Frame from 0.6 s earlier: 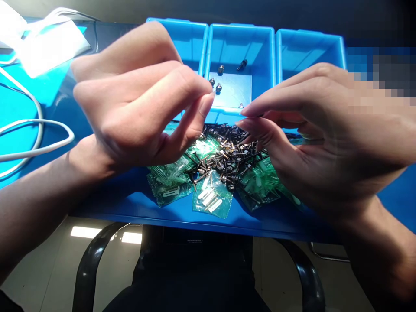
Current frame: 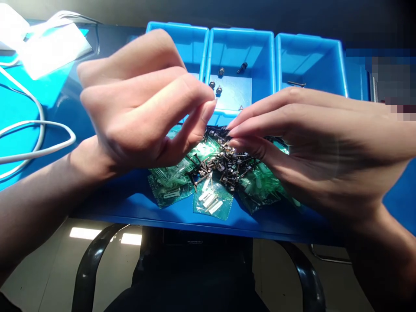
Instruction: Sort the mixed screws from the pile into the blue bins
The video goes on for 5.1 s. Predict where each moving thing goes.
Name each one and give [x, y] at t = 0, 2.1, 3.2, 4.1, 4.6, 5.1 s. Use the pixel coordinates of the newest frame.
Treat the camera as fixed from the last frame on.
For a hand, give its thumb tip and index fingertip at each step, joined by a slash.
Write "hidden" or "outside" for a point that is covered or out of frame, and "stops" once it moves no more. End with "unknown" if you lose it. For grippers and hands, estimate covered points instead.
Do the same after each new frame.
long black screw: hidden hidden [245, 107] [242, 118] [242, 117] [232, 117]

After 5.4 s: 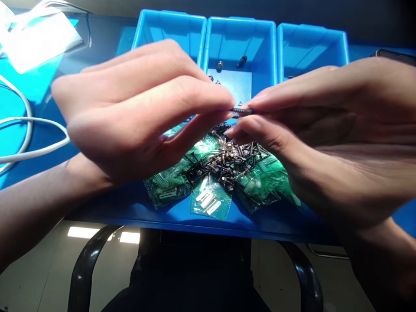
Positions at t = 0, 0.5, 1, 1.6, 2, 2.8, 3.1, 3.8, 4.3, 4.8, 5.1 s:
long black screw: [239, 110] [229, 114] [226, 114] [237, 113] hidden [242, 110] [243, 109] [258, 109] hidden hidden hidden
left hand: [235, 113]/[233, 102] [234, 128]/[232, 104] [219, 131]/[228, 103] [230, 129]/[235, 106] unknown

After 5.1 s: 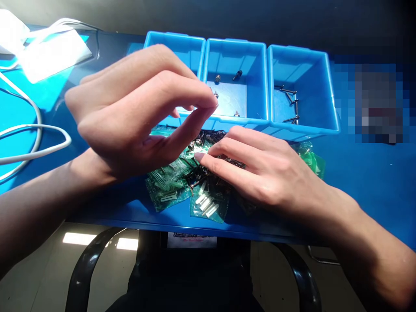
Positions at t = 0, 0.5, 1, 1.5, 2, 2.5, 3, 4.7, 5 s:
long black screw: hidden [223, 118] [227, 121] [228, 116] [229, 113] [227, 116] [233, 112] hidden hidden
left hand: [227, 135]/[223, 72] [215, 150]/[227, 107] [224, 157]/[222, 92] [223, 160]/[225, 99] [221, 163]/[226, 101] [217, 164]/[225, 105] [216, 163]/[229, 106] [204, 162]/[231, 87] [196, 120]/[207, 95]
right hand: [222, 167]/[205, 155] [236, 122]/[229, 122] [234, 116]/[240, 110] [234, 117]/[247, 100] [238, 117]/[242, 98] [238, 114]/[242, 103] [241, 110]/[243, 91] unknown

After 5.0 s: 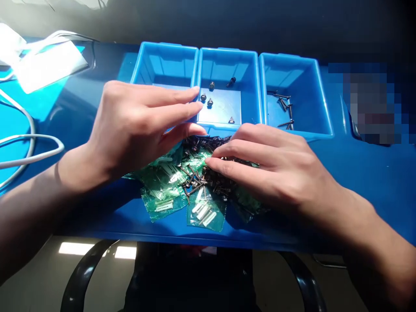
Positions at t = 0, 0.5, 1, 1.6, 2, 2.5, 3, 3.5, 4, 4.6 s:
long black screw: hidden [234, 136] [223, 144] [218, 144] [223, 136] hidden hidden hidden hidden hidden
left hand: [193, 133]/[204, 110] [196, 151]/[220, 117] [219, 202]/[222, 145] [204, 156]/[221, 132] [195, 147]/[210, 127] [200, 129]/[208, 115] [202, 129]/[208, 119] [196, 129]/[205, 122] [196, 130]/[204, 123] [214, 160]/[222, 140]
right hand: [226, 166]/[214, 169] [238, 142]/[224, 127] [219, 169]/[210, 137] [237, 146]/[234, 139] [247, 136]/[243, 134] [298, 93]/[280, 74] [245, 133]/[246, 134] [226, 168]/[222, 153] [211, 181]/[201, 178] [231, 143]/[225, 161]

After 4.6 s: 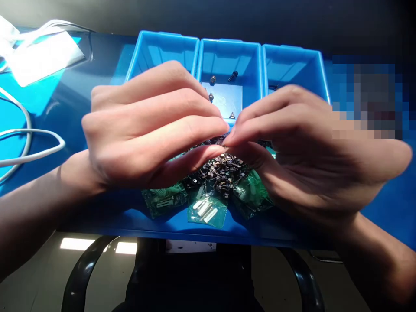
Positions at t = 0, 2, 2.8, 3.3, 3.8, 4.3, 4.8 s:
short metallic screw: [223, 140] [212, 78] stops
short metallic screw: hidden hidden hidden [214, 154] [227, 138] [225, 135] [226, 142]
left hand: [216, 155]/[225, 134] [189, 112]/[200, 92] [197, 122]/[207, 106] [193, 116]/[200, 108] [210, 154]/[251, 136] [201, 163]/[224, 132] [195, 178]/[223, 141]

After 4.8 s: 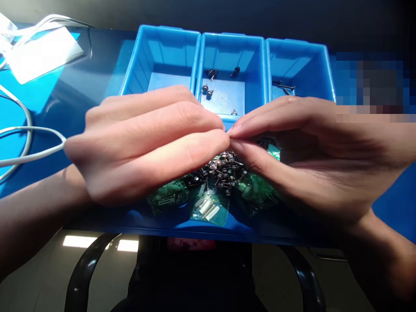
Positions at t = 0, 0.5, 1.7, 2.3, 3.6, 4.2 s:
short metallic screw: [229, 139] [235, 129] hidden hidden hidden hidden
left hand: [198, 176]/[226, 138] [218, 169]/[245, 116] [202, 127]/[205, 116] stops
right hand: [243, 134]/[231, 144] [252, 127]/[244, 129] [232, 160]/[220, 157] [228, 163]/[222, 152] [205, 183]/[193, 179] [214, 170]/[212, 169]

